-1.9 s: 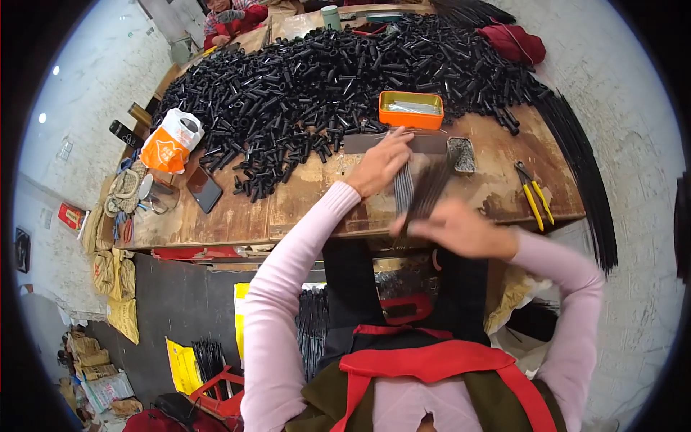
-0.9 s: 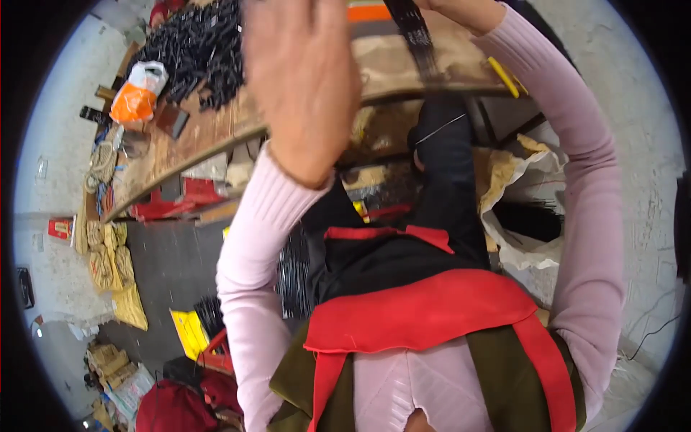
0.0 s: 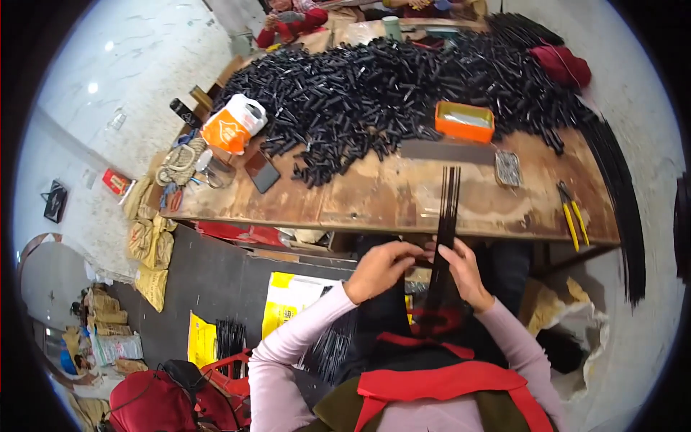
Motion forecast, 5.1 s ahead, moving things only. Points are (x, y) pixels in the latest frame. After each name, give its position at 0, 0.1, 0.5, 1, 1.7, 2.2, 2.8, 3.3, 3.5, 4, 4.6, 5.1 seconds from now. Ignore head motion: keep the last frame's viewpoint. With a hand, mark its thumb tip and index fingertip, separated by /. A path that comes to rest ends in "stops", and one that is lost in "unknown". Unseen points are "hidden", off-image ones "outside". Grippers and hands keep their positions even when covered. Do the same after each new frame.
bundle of black umbrella ribs: (444, 248) (442, 248) (440, 249) (441, 246) (439, 249) (433, 351) (424, 365) stops
black plastic umbrella runner: hidden hidden hidden hidden (386, 145) (360, 188) (349, 261) (358, 276) (360, 276) (362, 277) stops
small black plastic insert: hidden hidden hidden hidden hidden (392, 173) (357, 244) (379, 264) (383, 265) (389, 267) stops
left hand: (410, 260)/(416, 249) (394, 214)/(399, 205) (385, 96)/(385, 96) (353, 107)/(347, 104) (409, 145)/(408, 147) (408, 203)/(411, 195) (365, 248)/(368, 242) (375, 271)/(383, 266) (378, 272)/(387, 268) (383, 274)/(386, 255) (387, 276)/(392, 268) (389, 277)/(394, 268)
right hand: (442, 248)/(434, 240) (441, 248)/(433, 239) (436, 258)/(428, 253) (435, 253)/(428, 249) (444, 247)/(429, 248) (414, 303)/(410, 298) (405, 312)/(402, 307) stops

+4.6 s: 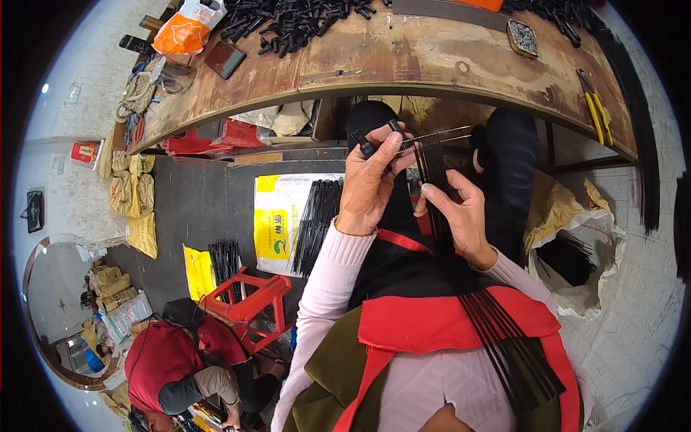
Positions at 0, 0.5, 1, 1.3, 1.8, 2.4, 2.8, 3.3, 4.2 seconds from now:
black plastic umbrella runner: (364, 144) (366, 143) (359, 150) (355, 153) (355, 158) (365, 160) (370, 163) (375, 164) (394, 115)
left hand: (394, 138)/(399, 129) (397, 139)/(401, 130) (392, 144)/(397, 137) (389, 149)/(394, 136) (394, 157)/(391, 133) (391, 161)/(397, 140) (395, 158)/(408, 143) (394, 154)/(408, 138) (398, 126)/(401, 110)
right hand: (425, 189)/(423, 185) (424, 188)/(421, 183) (419, 193)/(418, 187) (417, 192)/(415, 187) (417, 182)/(411, 170) (420, 182)/(406, 174) (423, 183)/(411, 173) (423, 180)/(409, 166) (424, 181)/(408, 161)

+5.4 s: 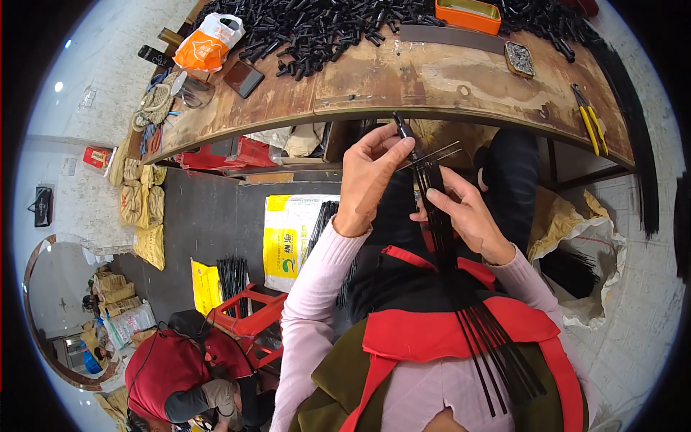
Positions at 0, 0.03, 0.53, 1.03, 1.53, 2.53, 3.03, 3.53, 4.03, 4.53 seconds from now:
bundle of black umbrella ribs: (449, 274) (449, 275) (451, 275) (451, 273) (450, 273) (393, 192) (375, 173) (370, 167) (378, 155) (382, 150)
black plastic umbrella runner: (405, 131) (406, 132) (408, 130) (411, 135) (402, 141) (382, 130) (368, 115) (362, 116) (375, 96) (385, 97)
left hand: (412, 143)/(405, 130) (411, 142)/(405, 130) (409, 141)/(403, 125) (409, 146)/(406, 129) (411, 173)/(383, 129) (386, 167)/(384, 143) (373, 146)/(377, 122) (373, 139)/(378, 123) (373, 130)/(381, 122) (411, 141)/(402, 124)
right hand: (430, 193)/(417, 173) (430, 193)/(417, 173) (432, 190)/(418, 174) (433, 189)/(418, 175) (430, 192)/(415, 179) (415, 181)/(408, 162) (403, 162)/(394, 156) (400, 157)/(394, 151) (412, 147)/(408, 139) (411, 153)/(415, 140)

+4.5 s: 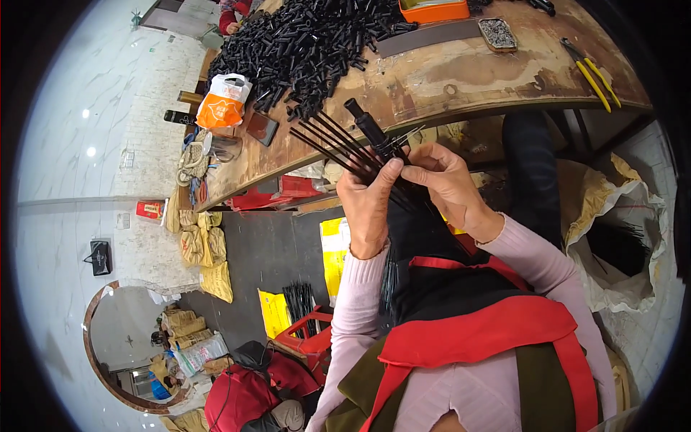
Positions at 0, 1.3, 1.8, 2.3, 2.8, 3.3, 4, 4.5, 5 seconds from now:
bundle of black umbrella ribs: (378, 175) (382, 179) (399, 175) (415, 172) (438, 166) (436, 189) (440, 193) (432, 176) (428, 181)
black plastic umbrella runner: (368, 126) (380, 138) (390, 143) (421, 156) (437, 135) (440, 153) (451, 162) (436, 138) (431, 142)
yellow-handled pliers: (588, 71) (588, 71) (588, 71) (586, 68) (539, 172) (506, 192) (518, 214) (503, 175) (499, 177)
left hand: (401, 161)/(391, 147) (414, 165)/(411, 149) (421, 169)/(419, 161) (446, 176)/(443, 159) (471, 164)/(473, 150) (470, 194)/(479, 173) (471, 197)/(481, 170) (464, 176)/(472, 149) (457, 180)/(472, 162)
right hand: (406, 171)/(408, 157) (421, 177)/(416, 169) (427, 175)/(406, 170) (585, 81)/(594, 66) (539, 183)/(524, 163) (509, 205)/(492, 172) (522, 248)/(523, 224) (524, 199)/(518, 163) (516, 204)/(504, 169)

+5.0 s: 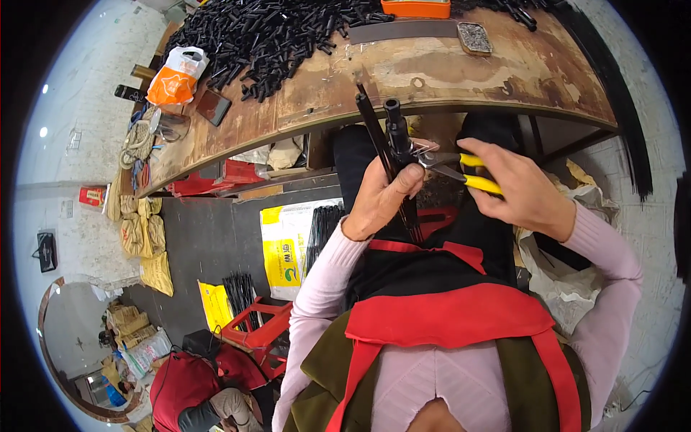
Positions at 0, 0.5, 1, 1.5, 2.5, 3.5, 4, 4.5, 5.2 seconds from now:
black plastic umbrella runner: (397, 130) (408, 132) (412, 130) (392, 120) (405, 123) (404, 121) (414, 139) (419, 144) (409, 139)
yellow-handled pliers: (462, 170) (469, 185) (478, 178) (461, 161) (482, 142) (477, 163) (484, 190) (486, 192) (465, 186)
left hand: (423, 168)/(435, 152) (423, 173)/(431, 175) (432, 169)/(436, 174) (417, 150)/(417, 144) (426, 159)/(422, 154) (431, 161)/(426, 150) (439, 185)/(442, 154) (442, 184)/(451, 159) (435, 179)/(429, 164)
right hand: (477, 196)/(467, 162) (469, 195)/(480, 207) (473, 190)/(493, 199) (465, 187)/(455, 172) (492, 173)/(462, 126) (494, 183)/(482, 150) (500, 215)/(487, 185) (500, 226)/(481, 192) (467, 200)/(461, 214)

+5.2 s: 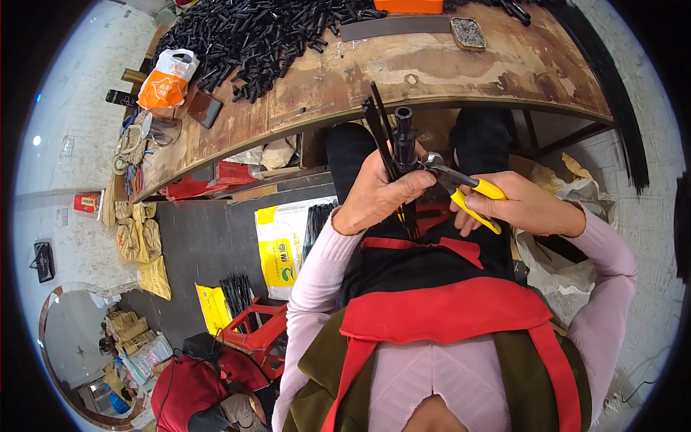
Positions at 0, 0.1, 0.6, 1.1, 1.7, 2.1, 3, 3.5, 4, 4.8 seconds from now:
bundle of black umbrella ribs: (393, 168) (391, 169) (385, 143) (383, 130) (387, 153) (375, 165) (396, 164) (375, 168) (373, 168) (379, 161)
black plastic umbrella runner: (404, 137) (403, 136) (389, 119) (383, 98) (390, 119) (379, 128) (401, 123) (383, 132) (382, 134) (387, 124)
yellow-handled pliers: (464, 189) (462, 189) (461, 142) (465, 33) (481, 12) (482, 71) (494, 115) (445, 132) (440, 133) (456, 174)
left hand: (432, 178)/(425, 162) (430, 178)/(423, 162) (416, 151)/(415, 117) (409, 120)/(413, 106) (415, 145)/(421, 129) (407, 156)/(413, 138) (392, 147)/(425, 125) (365, 161)/(409, 128) (363, 165)/(410, 129) (362, 150)/(413, 148)
right hand: (464, 199)/(458, 212) (463, 201)/(464, 215) (466, 144)/(472, 142) (482, 38)/(476, 32) (477, 28)/(480, 29) (457, 100)/(452, 97) (454, 142)/(451, 134) (413, 153)/(407, 153) (408, 155)/(403, 154) (456, 186)/(450, 179)

